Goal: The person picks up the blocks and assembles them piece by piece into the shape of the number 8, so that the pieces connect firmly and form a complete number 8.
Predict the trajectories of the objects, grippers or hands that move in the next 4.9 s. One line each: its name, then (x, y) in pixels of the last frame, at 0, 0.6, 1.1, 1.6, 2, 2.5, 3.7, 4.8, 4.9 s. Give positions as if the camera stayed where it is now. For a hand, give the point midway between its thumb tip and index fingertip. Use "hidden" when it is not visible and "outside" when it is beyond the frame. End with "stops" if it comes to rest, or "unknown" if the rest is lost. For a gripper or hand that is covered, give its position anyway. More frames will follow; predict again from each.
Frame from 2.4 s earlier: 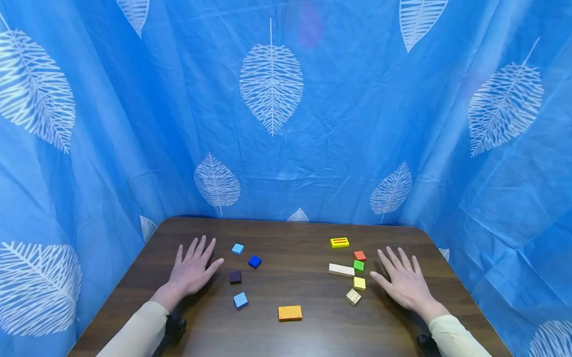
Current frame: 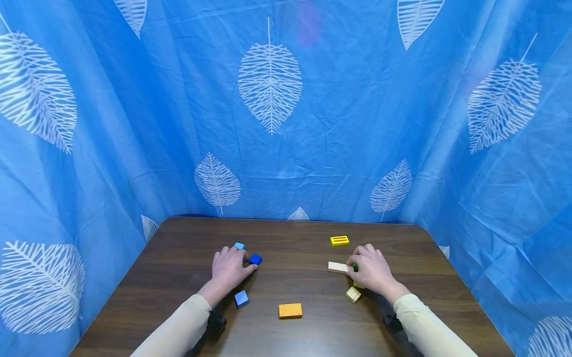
long pale wooden block: (341, 268) (322, 267) (312, 268) (312, 267) (304, 266) (296, 269) stops
right hand: (350, 271) (332, 271) (322, 271) (324, 274) (317, 271) (308, 272) stops

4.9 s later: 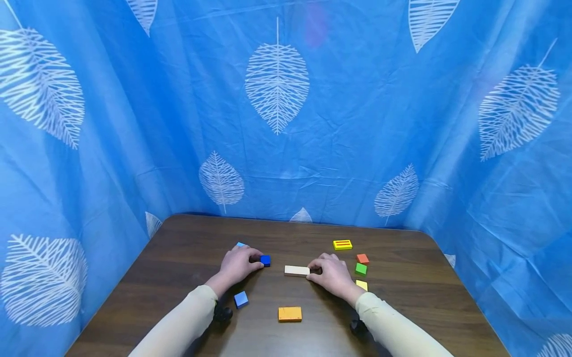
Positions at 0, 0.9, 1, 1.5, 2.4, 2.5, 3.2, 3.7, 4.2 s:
dark blue square block: (265, 260) (281, 259) stops
left hand: (264, 262) (278, 262) (279, 262) (279, 264) (280, 264) (280, 264) (280, 264) (280, 262) (271, 252)

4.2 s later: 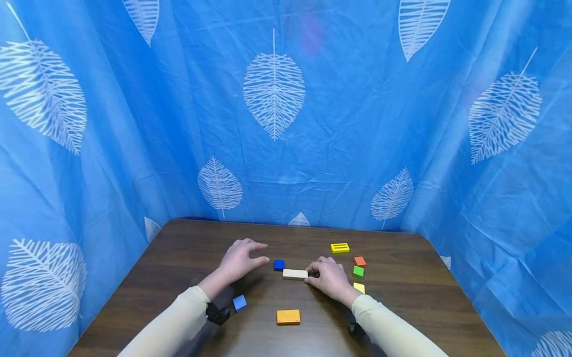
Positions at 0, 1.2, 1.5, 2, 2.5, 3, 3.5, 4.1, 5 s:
light blue square block: (240, 302) (240, 302) (240, 302) (240, 301) (240, 302) (241, 301) (254, 282) (272, 279) (276, 282)
left hand: (270, 255) (241, 295) (238, 306) (237, 309) (237, 310) (239, 309) (252, 288) (269, 282) (274, 286)

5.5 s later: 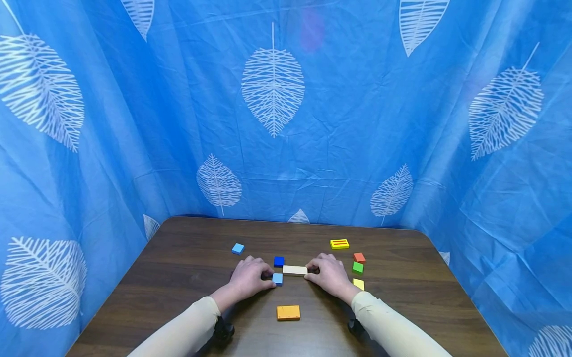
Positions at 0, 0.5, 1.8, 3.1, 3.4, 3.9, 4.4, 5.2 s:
right hand: (308, 275) (307, 275) (308, 275) (309, 274) (311, 274) (318, 266) (335, 257) (358, 263)

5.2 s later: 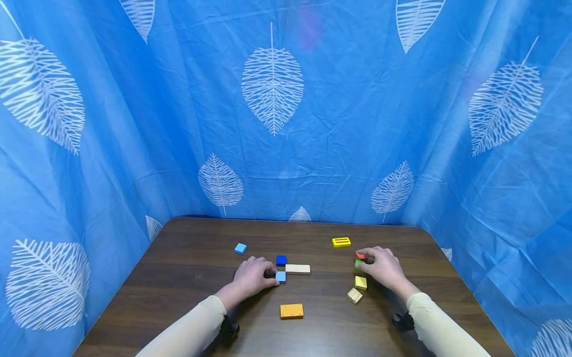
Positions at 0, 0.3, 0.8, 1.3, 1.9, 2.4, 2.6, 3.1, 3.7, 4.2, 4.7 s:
green square block: (359, 265) (359, 265) (360, 265) (360, 265) (360, 265) (360, 265) (360, 265) (360, 264) (353, 259) (331, 254) (316, 257)
right hand: (360, 261) (366, 265) (367, 268) (367, 269) (367, 269) (367, 270) (367, 270) (366, 269) (359, 263) (337, 257) (321, 260)

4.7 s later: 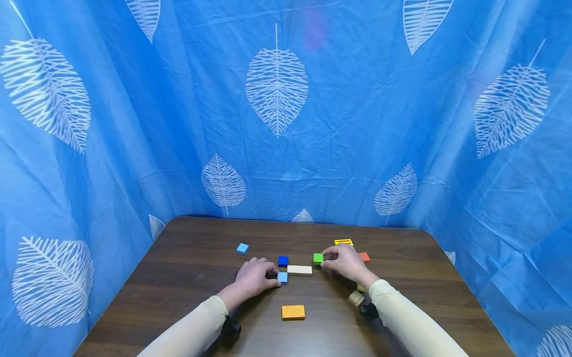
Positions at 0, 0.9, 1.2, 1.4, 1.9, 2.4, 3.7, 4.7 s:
right hand: (324, 262) (321, 265) (321, 266) (320, 265) (320, 265) (321, 265) (339, 256) (366, 276)

